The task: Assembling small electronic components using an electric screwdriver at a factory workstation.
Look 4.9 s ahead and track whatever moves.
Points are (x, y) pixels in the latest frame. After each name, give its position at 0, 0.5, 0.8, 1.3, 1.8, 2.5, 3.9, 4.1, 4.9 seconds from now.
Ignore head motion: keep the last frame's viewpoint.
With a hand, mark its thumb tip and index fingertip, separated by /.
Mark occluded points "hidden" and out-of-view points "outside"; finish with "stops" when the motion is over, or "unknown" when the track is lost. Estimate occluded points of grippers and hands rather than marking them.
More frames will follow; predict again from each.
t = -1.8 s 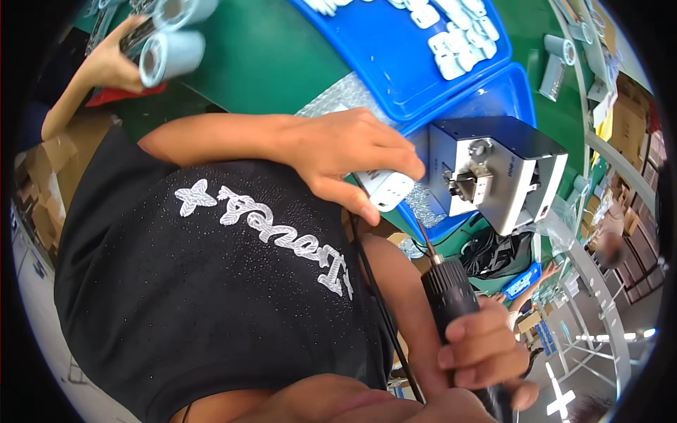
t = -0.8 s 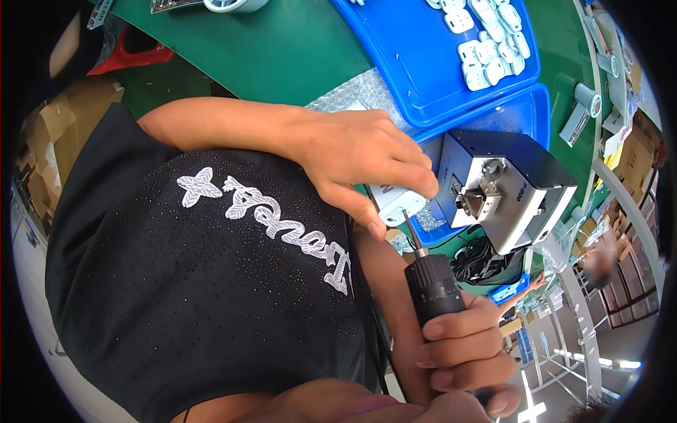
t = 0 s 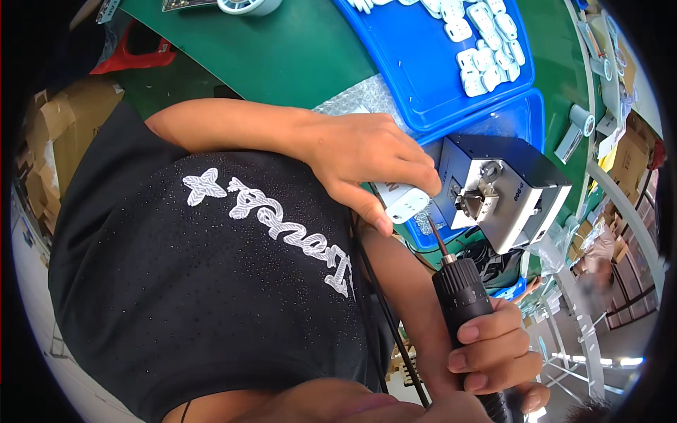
black electric screwdriver: (471, 323) (472, 299) (470, 305) (544, 143) (477, 32) (470, 166) (428, 150) (412, 131) (409, 145)
light blue handheld fan: (385, 180) (395, 184) (397, 182) outside hidden (573, 67) stops
light blue handheld fan: (224, 3) (224, 3) (224, 3) (224, 3) (224, 3) (224, 3) (311, 101) (305, 102) (329, 125)
small pale blue end cap: (407, 205) (409, 209) (408, 208) outside hidden hidden hidden hidden hidden
small pale blue end cap: hidden hidden hidden hidden hidden (387, 143) (386, 132) (375, 118) (356, 135)
right hand: outside/(538, 399) (461, 398)/(537, 372) (440, 409)/(534, 377) (524, 102)/(560, 111) (453, 46)/(494, 39) (395, 130)/(478, 97) (387, 124)/(416, 101) (387, 124)/(416, 100) (352, 134)/(429, 96)

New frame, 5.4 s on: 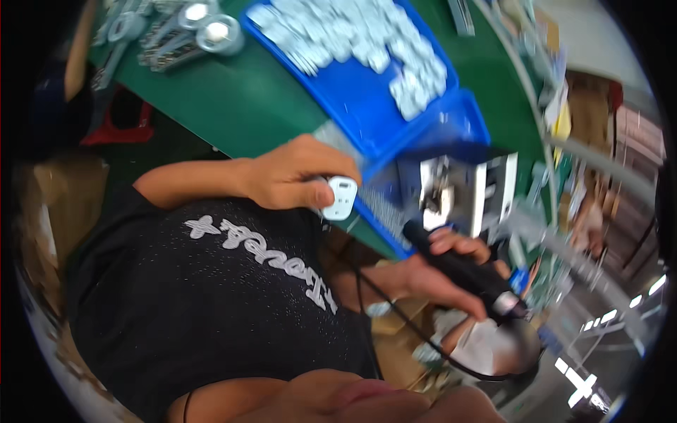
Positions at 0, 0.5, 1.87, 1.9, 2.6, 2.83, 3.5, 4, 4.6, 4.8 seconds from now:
black electric screwdriver: (465, 271) (486, 258) (491, 285) (489, 259) (410, 312) (411, 306) (470, 279) (426, 97) (412, 53) (422, 75)
light blue handheld fan: (326, 180) (342, 214) (350, 222) (350, 222) (354, 223) (356, 224) (362, 80) outside (477, 66) (477, 66)
small pale blue end cap: (340, 198) (357, 229) (366, 234) (366, 234) (367, 231) (369, 233) hidden hidden hidden hidden
left hand: (329, 201)/(346, 192) (356, 233)/(363, 219) (347, 257)/(367, 220) (348, 256)/(367, 220) (343, 257)/(366, 217) (349, 256)/(367, 220) (404, 199)/(417, 140) (454, 31)/(466, 22) (571, 137)/(575, 108) (329, 109)/(336, 97)
right hand: (480, 324)/(504, 257) (508, 326)/(526, 255) (498, 356)/(528, 274) (508, 336)/(526, 259) (479, 377)/(449, 353) (460, 379)/(473, 339) (514, 349)/(537, 266) (393, 89)/(432, 89) (393, 65)/(426, 57) (400, 69)/(435, 62)

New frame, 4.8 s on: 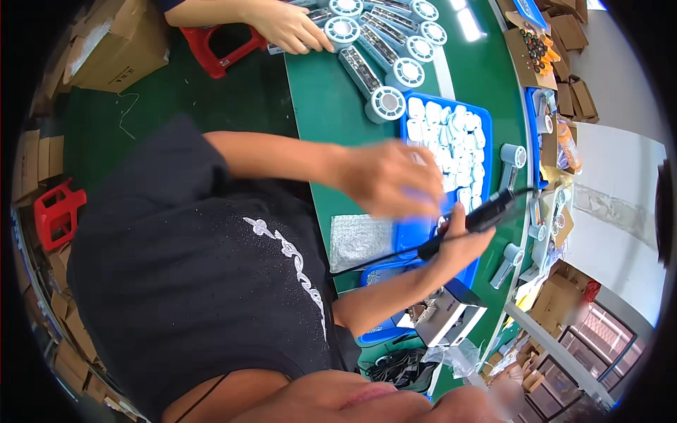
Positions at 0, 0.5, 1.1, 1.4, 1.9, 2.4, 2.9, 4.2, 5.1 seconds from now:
black electric screwdriver: (469, 223) (439, 286) (424, 317) (412, 332) (424, 375) (403, 376) (418, 354) (437, 360) (427, 360)
light blue handheld fan: (372, 88) (392, 113) (392, 263) (387, 281) (379, 277) stops
small pale blue end cap: hidden (411, 268) (383, 293) (381, 306) (375, 293) (380, 295) stops
left hand: (422, 216)/(435, 215) (368, 107)/(397, 82) (368, 298)/(404, 274) (371, 304)/(395, 290) (363, 307)/(390, 294) (363, 309)/(391, 293) (366, 311)/(391, 294) (361, 307)/(390, 289) (361, 307)/(391, 291)
right hand: (460, 211)/(481, 219) (433, 271)/(458, 259) (402, 301)/(429, 292) (395, 310)/(424, 310) (429, 405)/(454, 376) outside/(451, 411) (435, 399)/(466, 380) (454, 389)/(464, 357) (453, 419)/(478, 375)

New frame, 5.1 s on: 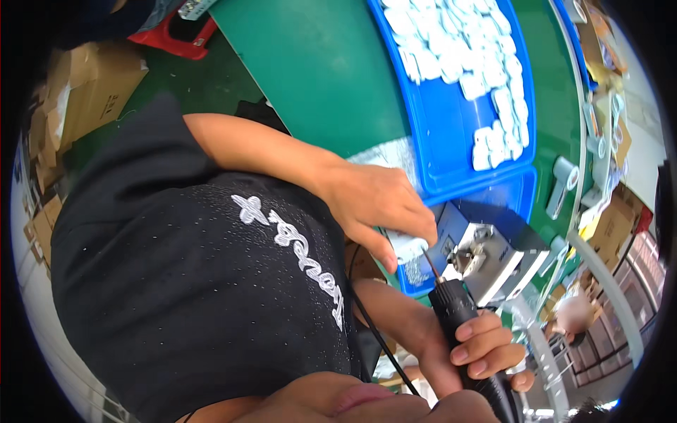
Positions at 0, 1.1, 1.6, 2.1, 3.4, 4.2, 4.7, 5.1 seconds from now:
black electric screwdriver: (471, 344) (532, 235) (514, 140) (490, 129) (419, 143) (405, 241) (469, 344) (491, 322)
light blue handheld fan: (394, 227) (540, 24) outside (582, 139) stops
light blue handheld fan: hidden hidden (243, 18) hidden (275, 20) (360, 132) (355, 191) (368, 197)
small pale blue end cap: (410, 251) (557, 50) hidden hidden hidden hidden hidden hidden
small pale blue end cap: hidden hidden hidden (472, 112) (355, 123) (374, 173) (384, 240) (402, 243)
left hand: (383, 274)/(425, 241) (532, 66)/(578, 86) (544, 16)/(545, 18) outside (227, 33)/outside (379, 169)/(385, 166) (414, 228)/(397, 233) (434, 227)/(418, 234)
right hand: outside/(531, 371) (550, 231)/(558, 237) (499, 132)/(527, 133) (469, 120)/(494, 118) (371, 130)/(430, 99) (342, 194)/(413, 186) (462, 391)/(496, 343) (496, 388)/(522, 330)

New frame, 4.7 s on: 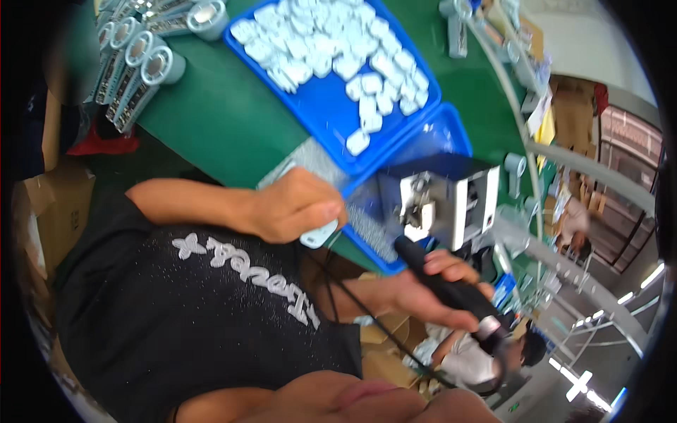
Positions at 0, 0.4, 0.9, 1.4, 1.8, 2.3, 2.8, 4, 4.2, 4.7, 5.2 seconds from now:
black electric screwdriver: (453, 292) (466, 262) (427, 298) (395, 274) (421, 296) (400, 291) (482, 250) (444, 300) (446, 312) (405, 130) (387, 127)
light blue handheld fan: (301, 206) (317, 207) (318, 203) (330, 200) (317, 209) (319, 204) (324, 200) (322, 198) (333, 212) outside outside
small pale blue end cap: (319, 233) (340, 229) (345, 229) (347, 233) (349, 236) (351, 237) (356, 231) (353, 234) (355, 229) hidden hidden
left hand: (335, 210)/(332, 223) (357, 202)/(354, 216) (362, 206)/(342, 216) (377, 221)/(359, 227) (364, 212)/(348, 219) (365, 219)/(347, 224) (367, 214)/(355, 213) (362, 217)/(355, 221) (353, 238)/(361, 223) outside (377, 164)/(388, 142)
right hand: (469, 339)/(483, 279) (505, 321)/(503, 254) (484, 357)/(503, 318) (458, 351)/(492, 306) (417, 384)/(498, 313) (432, 354)/(461, 323) (507, 283)/(506, 224) (481, 382)/(495, 308) (476, 389)/(492, 305) (372, 146)/(408, 146) (369, 146)/(396, 143)

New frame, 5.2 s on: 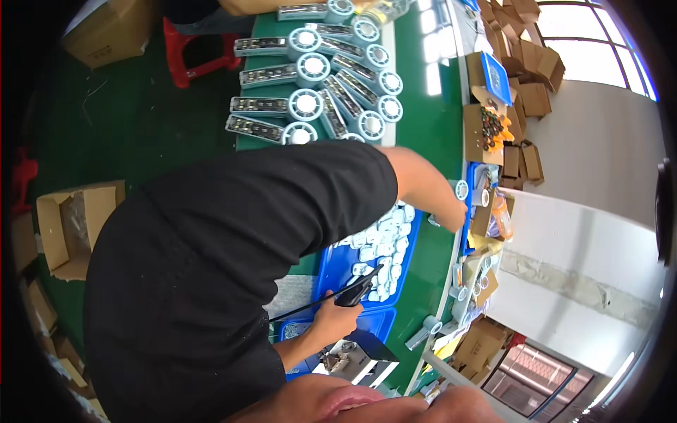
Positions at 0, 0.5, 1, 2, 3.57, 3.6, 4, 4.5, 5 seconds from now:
black electric screwdriver: (352, 294) (360, 322) (342, 325) (339, 387) (334, 399) (334, 399) (332, 399) (358, 408) (337, 418)
light blue handheld fan: (451, 203) (418, 291) stops
light blue handheld fan: (275, 132) (275, 132) (273, 165) (291, 324) (295, 330) stops
small pale blue end cap: (338, 301) (341, 304) (322, 312) (298, 338) (308, 347) stops
left hand: (326, 308)/(345, 303) (321, 118)/(344, 94) (256, 163)/(274, 149) (283, 348)/(305, 332) (286, 362)/(311, 343) (285, 361)/(312, 343) stops
right hand: (333, 297)/(348, 306) (354, 291)/(373, 294) (334, 306)/(356, 300) (341, 398)/(353, 374) outside outside/(382, 422) outside/(376, 421) outside/(386, 407) outside

